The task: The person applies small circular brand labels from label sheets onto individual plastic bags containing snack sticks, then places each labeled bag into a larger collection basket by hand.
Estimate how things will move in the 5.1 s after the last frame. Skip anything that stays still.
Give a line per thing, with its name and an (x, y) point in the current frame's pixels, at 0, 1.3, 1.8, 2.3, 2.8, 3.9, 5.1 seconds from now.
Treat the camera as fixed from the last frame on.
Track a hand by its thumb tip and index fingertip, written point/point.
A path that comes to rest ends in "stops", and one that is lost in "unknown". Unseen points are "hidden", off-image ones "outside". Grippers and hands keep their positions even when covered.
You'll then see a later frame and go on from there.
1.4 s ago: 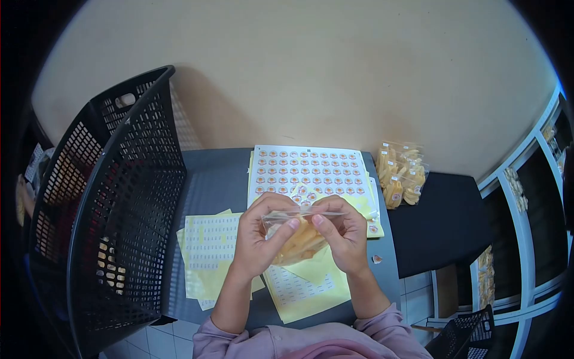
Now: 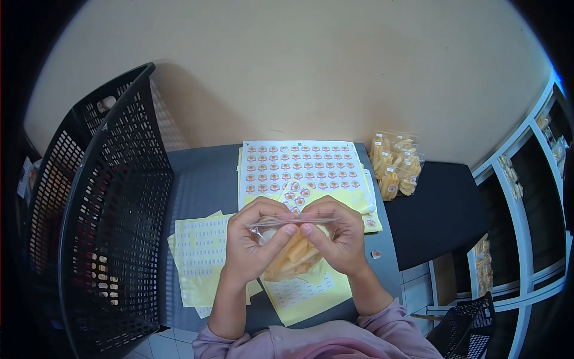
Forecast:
clear bag of snack sticks: (292, 251) (295, 249) (297, 240) (295, 243) (292, 235) stops
left hand: (292, 227)/(289, 218) (294, 231)/(291, 226) (278, 226)/(277, 220) (280, 225)/(278, 221) (283, 227)/(281, 224) (292, 225)/(287, 222) (280, 223)/(271, 214)
right hand: (302, 228)/(303, 219) (304, 230)/(308, 224) (311, 224)/(315, 218) (310, 226)/(315, 221) (311, 227)/(317, 218) (304, 221)/(306, 223) (306, 218)/(310, 220)

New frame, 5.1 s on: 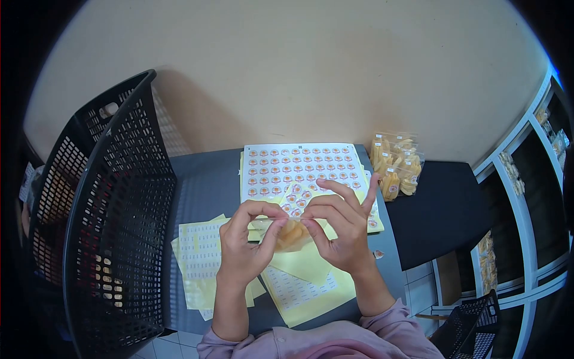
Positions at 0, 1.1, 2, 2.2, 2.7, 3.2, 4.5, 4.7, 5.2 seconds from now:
clear bag of snack sticks: (291, 233) (287, 234) (357, 247) (405, 212) (382, 271) (260, 346) (269, 220) (271, 221) (282, 220)
left hand: (281, 223)/(272, 214) (283, 224)/(280, 224) (340, 244)/(335, 239) (394, 260)/(355, 211) (391, 278)/(363, 256) (252, 357)/(247, 333) (252, 212)/(272, 205) (259, 213)/(274, 205) (267, 213)/(283, 209)
right hand: (306, 217)/(310, 219) (294, 224)/(298, 222) (352, 267)/(353, 236) (408, 221)/(411, 206) (391, 274)/(383, 260) (364, 254)/(355, 250) (298, 214)/(298, 213) (301, 215)/(299, 214) (308, 216)/(307, 213)

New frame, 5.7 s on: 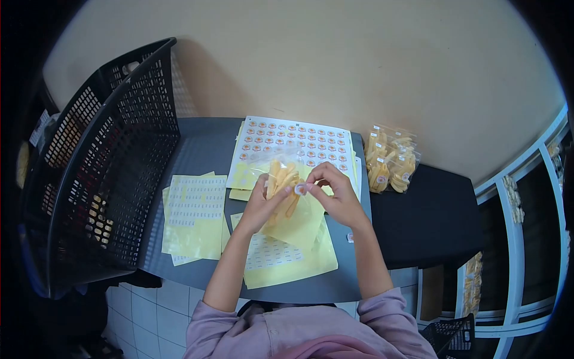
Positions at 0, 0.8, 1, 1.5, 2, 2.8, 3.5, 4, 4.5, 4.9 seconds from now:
clear bag of snack sticks: (283, 188) (276, 207) (275, 209) (247, 228) (183, 268) (217, 250) (253, 232) (260, 247) stops
mostly used yellow sheet of round labels: (292, 206) (275, 197) stops
round brand label: (300, 189) (280, 208) (277, 214) (250, 240) (181, 275) (207, 252) (245, 234) (251, 249) (252, 248) (257, 250)
yellow sheet of small white labels: (285, 249) (285, 249) (285, 249) (285, 249) (285, 249) (285, 249) (293, 265) (298, 263) stops
left hand: (288, 185)/(279, 176) (271, 195)/(274, 187) (286, 218)/(276, 194) (259, 248)/(249, 217) (181, 275)/(181, 259) (203, 245)/(220, 239) (243, 228)/(258, 223) (249, 241)/(264, 236) (250, 241)/(265, 238) (254, 247)/(265, 237)
right hand: (309, 184)/(312, 184) (286, 206)/(290, 202) (284, 211)/(299, 174) (246, 234)/(268, 187) (237, 249)/(236, 212) (301, 236)/(304, 222) (307, 275)/(320, 237) (307, 254)/(314, 235) (309, 250)/(311, 242) (313, 241)/(314, 241)

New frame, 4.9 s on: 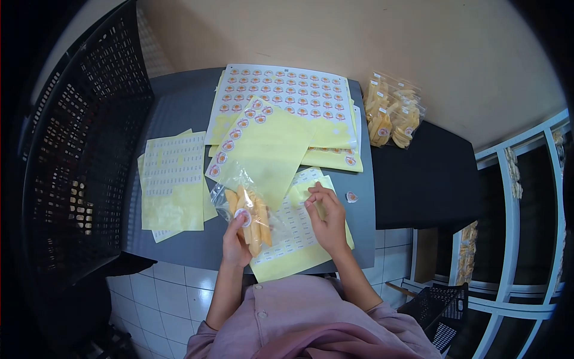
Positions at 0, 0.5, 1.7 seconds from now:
clear bag of snack sticks: (248, 214) (278, 222) (295, 218)
small white rectangular label: (308, 203) (271, 216) (277, 213)
left hand: (239, 214)/(252, 200) (284, 232)/(267, 197) (295, 237)/(280, 201)
right hand: (308, 203)/(309, 203) (282, 214)/(284, 209) (278, 216)/(302, 191)

